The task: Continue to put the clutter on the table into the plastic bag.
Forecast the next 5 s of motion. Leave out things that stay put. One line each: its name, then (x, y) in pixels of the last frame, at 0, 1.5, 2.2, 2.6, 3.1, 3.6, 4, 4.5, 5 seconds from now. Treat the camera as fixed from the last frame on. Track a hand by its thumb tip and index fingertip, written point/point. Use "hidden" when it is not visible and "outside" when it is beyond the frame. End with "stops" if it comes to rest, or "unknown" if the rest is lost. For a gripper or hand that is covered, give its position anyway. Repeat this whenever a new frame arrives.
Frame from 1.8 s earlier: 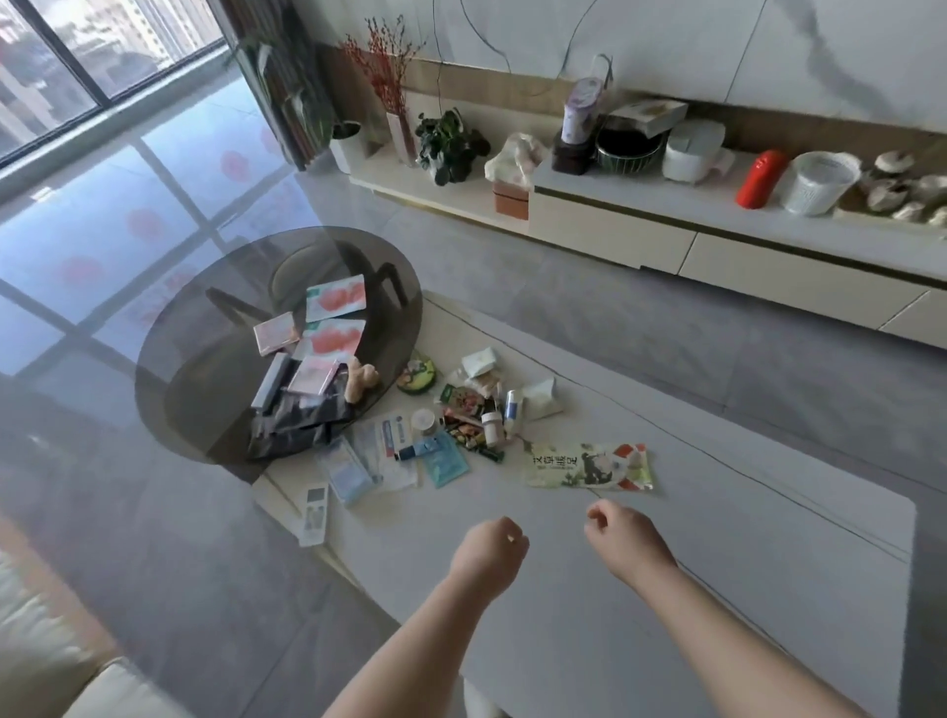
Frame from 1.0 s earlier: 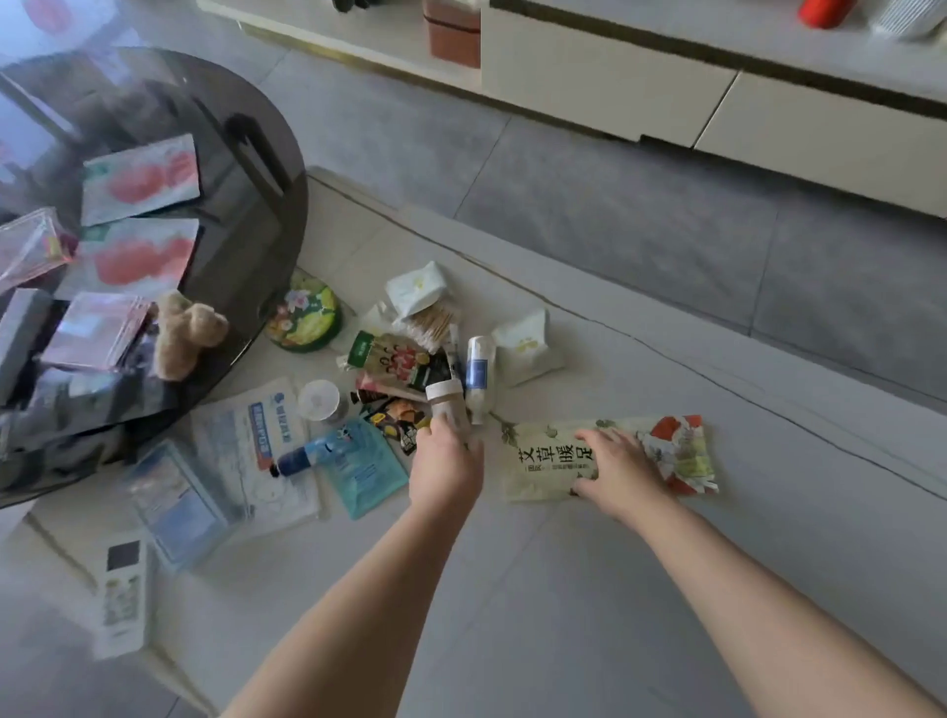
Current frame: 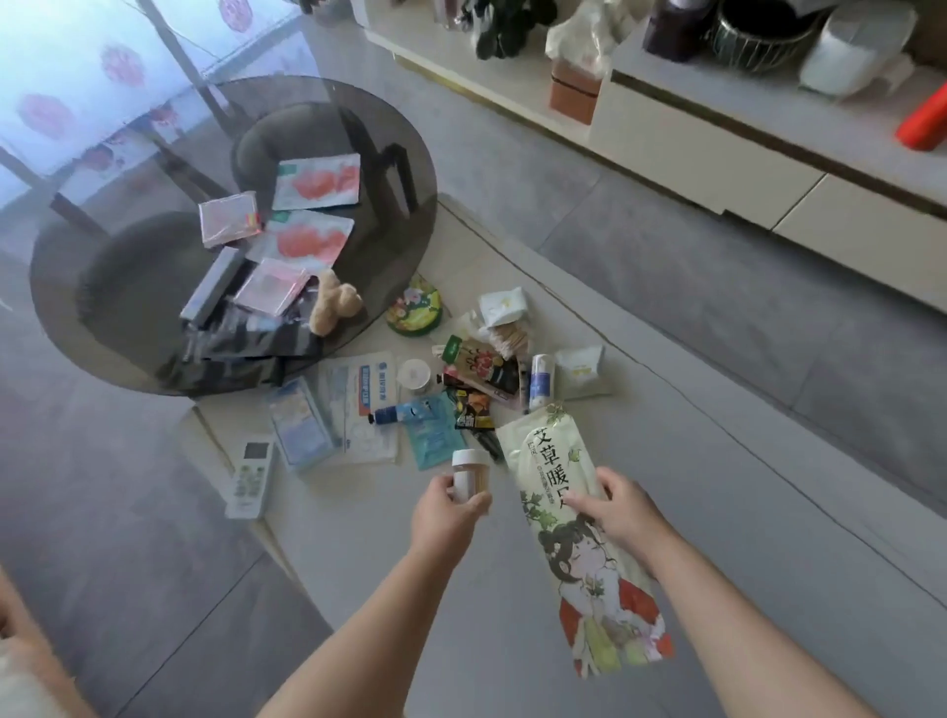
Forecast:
small white-capped bottle: (471, 475) hidden outside outside hidden hidden hidden hidden hidden
long illustrated foot warmer packet: (582, 545) outside outside outside outside outside stops

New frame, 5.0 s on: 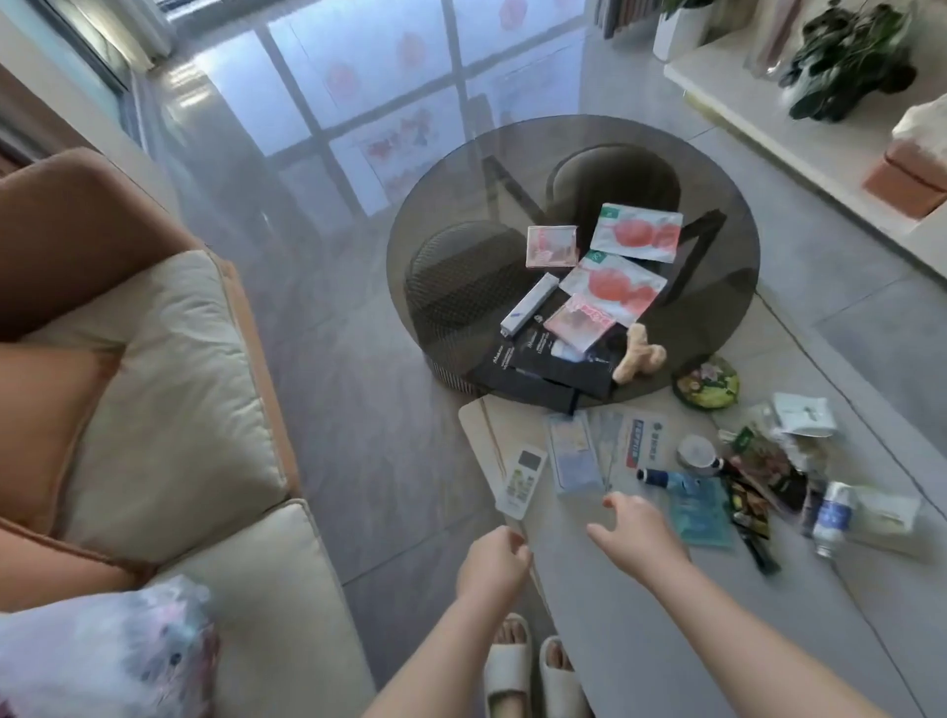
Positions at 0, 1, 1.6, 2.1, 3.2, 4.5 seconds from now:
white remote control: (521, 481) (526, 478) (458, 502) (171, 662) outside hidden
clear blue plastic box: (574, 453) (570, 455) (518, 465) (243, 582) outside hidden
left hand: (525, 542)/(525, 538) (531, 509)/(508, 496) (472, 537)/(470, 528) (223, 687)/(202, 690) outside (377, 609)/(380, 611)
right hand: (589, 517)/(603, 495) (559, 478)/(601, 466) (516, 481)/(540, 457) (247, 611)/(272, 560) outside (442, 582)/(463, 580)

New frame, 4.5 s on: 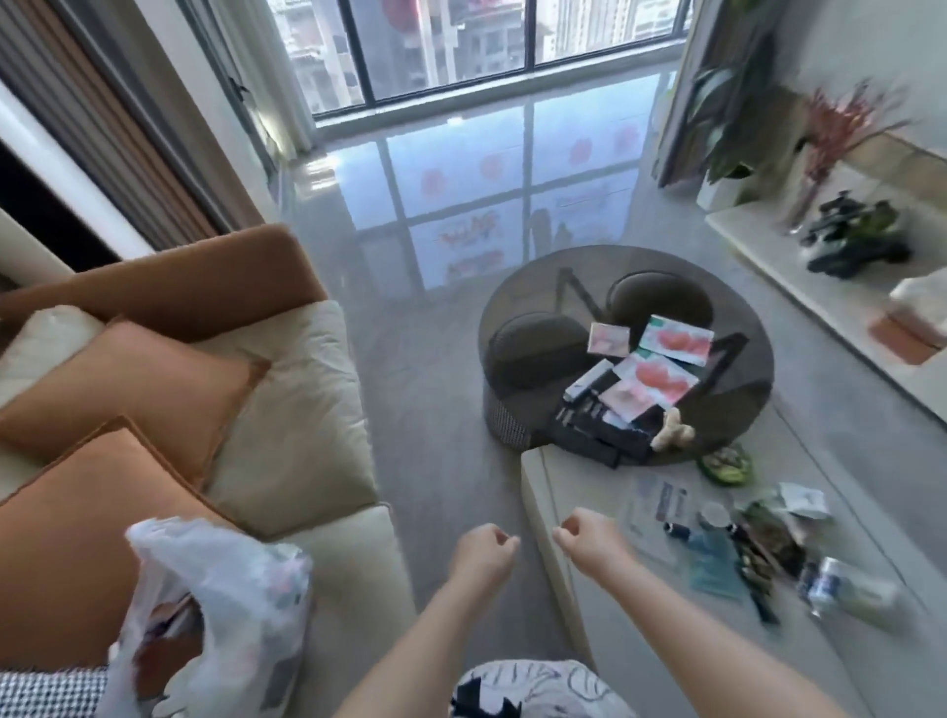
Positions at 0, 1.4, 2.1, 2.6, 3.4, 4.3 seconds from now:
blue tube with dark cap: (690, 536) (701, 540) (697, 539) (704, 506) (679, 505) (449, 486)
small round white jar: (715, 517) (715, 517) (715, 517) (718, 519) (699, 513) (478, 499)
black and orange snack packet: (752, 564) (755, 563) (768, 576) (753, 581) (753, 567) (534, 488)
dark green stick sachet: (762, 605) (762, 605) (762, 605) (737, 556) (742, 574) (524, 505)
left hand: (514, 532)/(508, 542) (703, 525)/(698, 525) (706, 540)/(693, 535) (721, 523)/(707, 503) (711, 520)/(691, 509) (491, 487)/(467, 490)
right hand: (554, 525)/(562, 532) (758, 560)/(770, 575) (759, 569)/(778, 580) (748, 579)/(773, 580) (736, 548)/(757, 556) (518, 491)/(525, 480)

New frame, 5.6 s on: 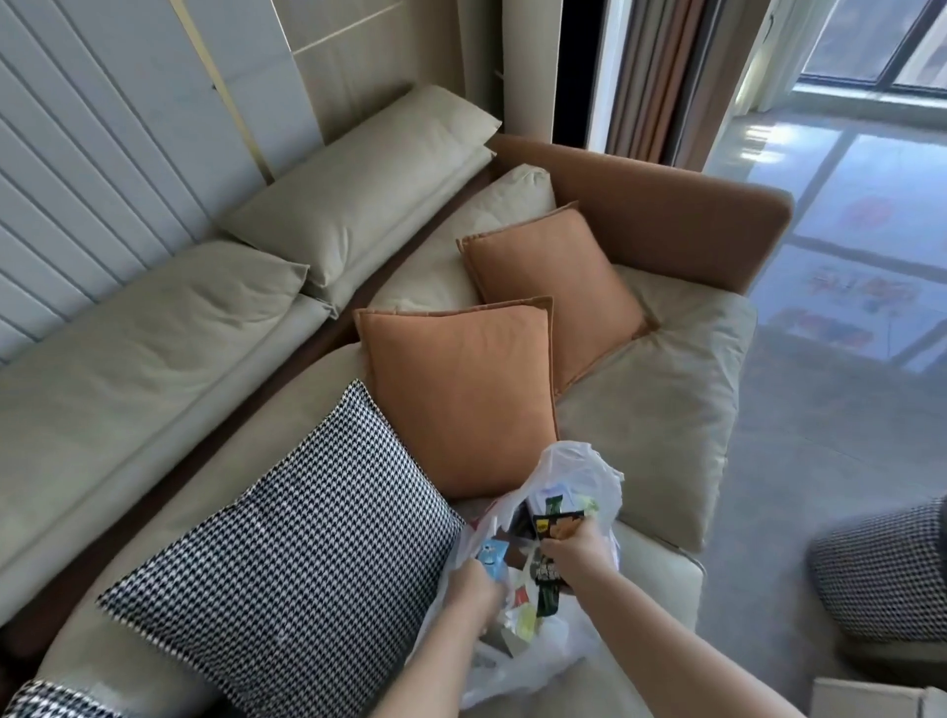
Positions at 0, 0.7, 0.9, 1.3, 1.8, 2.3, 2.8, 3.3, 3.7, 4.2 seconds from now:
blue tube with dark cap: (491, 558) (514, 563) (514, 566) (514, 566) hidden hidden hidden hidden hidden hidden
black and orange snack packet: (558, 527) (529, 517) (529, 517) (529, 517) hidden hidden hidden hidden hidden hidden
left hand: (499, 572)/(477, 562) (529, 594)/(510, 568) (578, 615)/(573, 601) outside/(786, 707) outside outside outside outside outside outside
right hand: (541, 543)/(564, 530) (579, 576)/(591, 552) (633, 621)/(633, 602) outside outside outside outside outside outside outside

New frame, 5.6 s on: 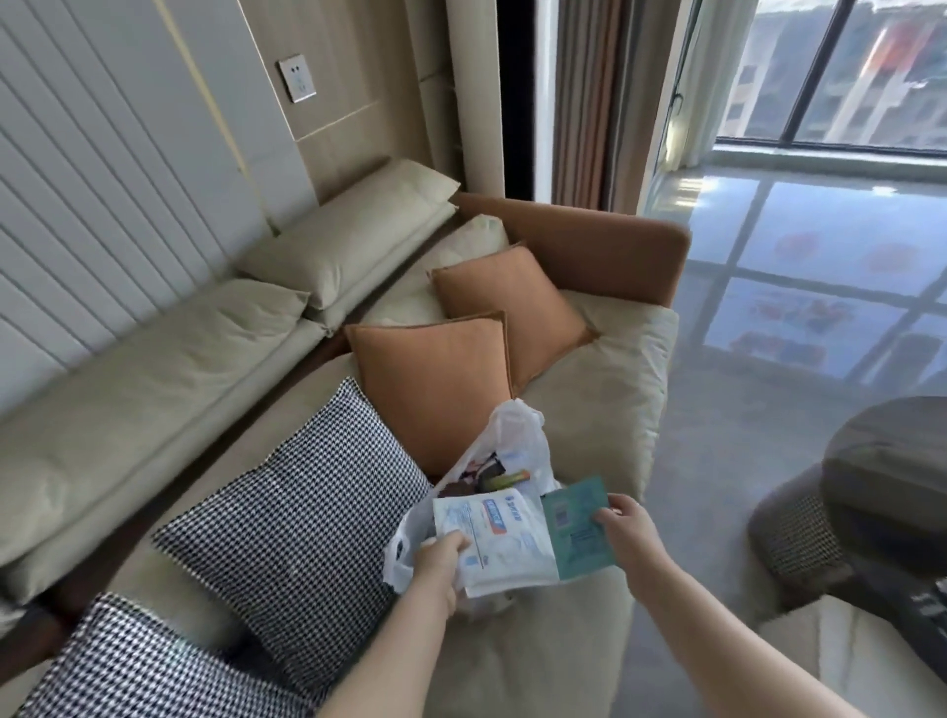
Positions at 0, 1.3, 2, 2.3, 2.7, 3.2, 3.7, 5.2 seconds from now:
white face mask packet: (496, 539) (465, 518) (454, 520) stops
teal sachet: (579, 527) (503, 469) (500, 476) stops
left hand: (470, 548)/(476, 534) (437, 524)/(430, 528) (599, 547)/(595, 538) (736, 619)/(722, 613) outside outside outside outside
right hand: (595, 519)/(587, 503) (511, 466)/(509, 454) (630, 553)/(626, 551) (787, 649)/(777, 649) outside outside outside outside

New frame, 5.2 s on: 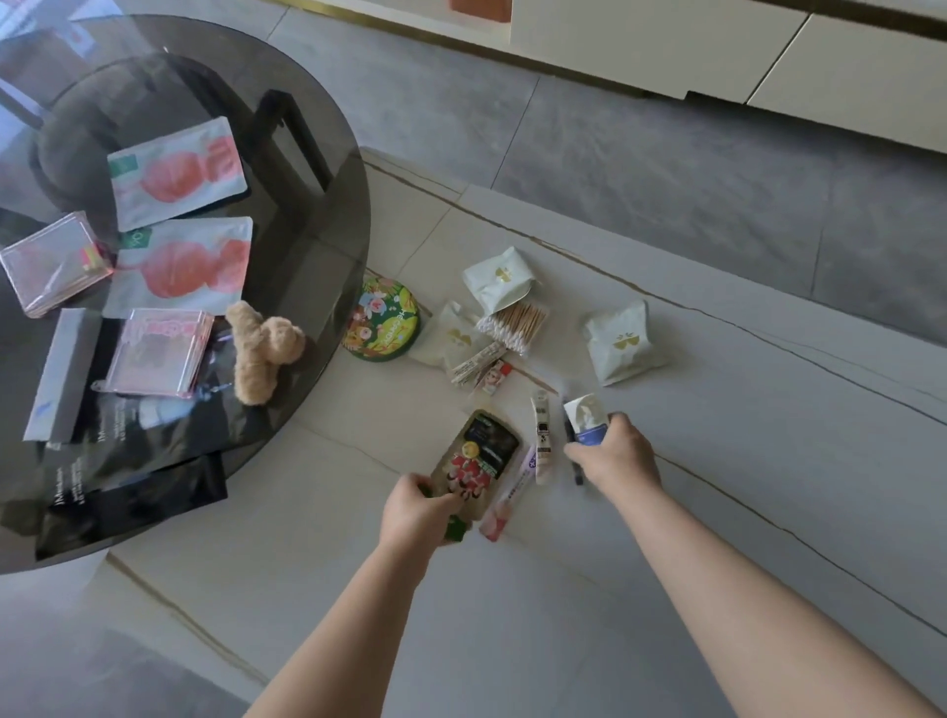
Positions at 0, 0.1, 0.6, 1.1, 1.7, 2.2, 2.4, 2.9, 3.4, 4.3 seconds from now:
green and black spouted pouch: (473, 465) (468, 464) (453, 451) (489, 429) (385, 526) hidden hidden hidden hidden hidden
white tube with blue label: (587, 422) (579, 418) (582, 436) (601, 449) (544, 497) outside hidden hidden hidden hidden
dark pen in clear wrapper: (573, 452) hidden hidden hidden (553, 586) outside hidden hidden hidden hidden
left hand: (460, 501)/(442, 486) (464, 505)/(444, 475) (439, 468)/(429, 464) (480, 449)/(446, 435) (405, 522)/(394, 538) unknown
right hand: (571, 446)/(599, 436) (570, 442)/(592, 432) (569, 459)/(592, 451) (585, 474)/(605, 464) (524, 551)/(530, 532) outside unknown

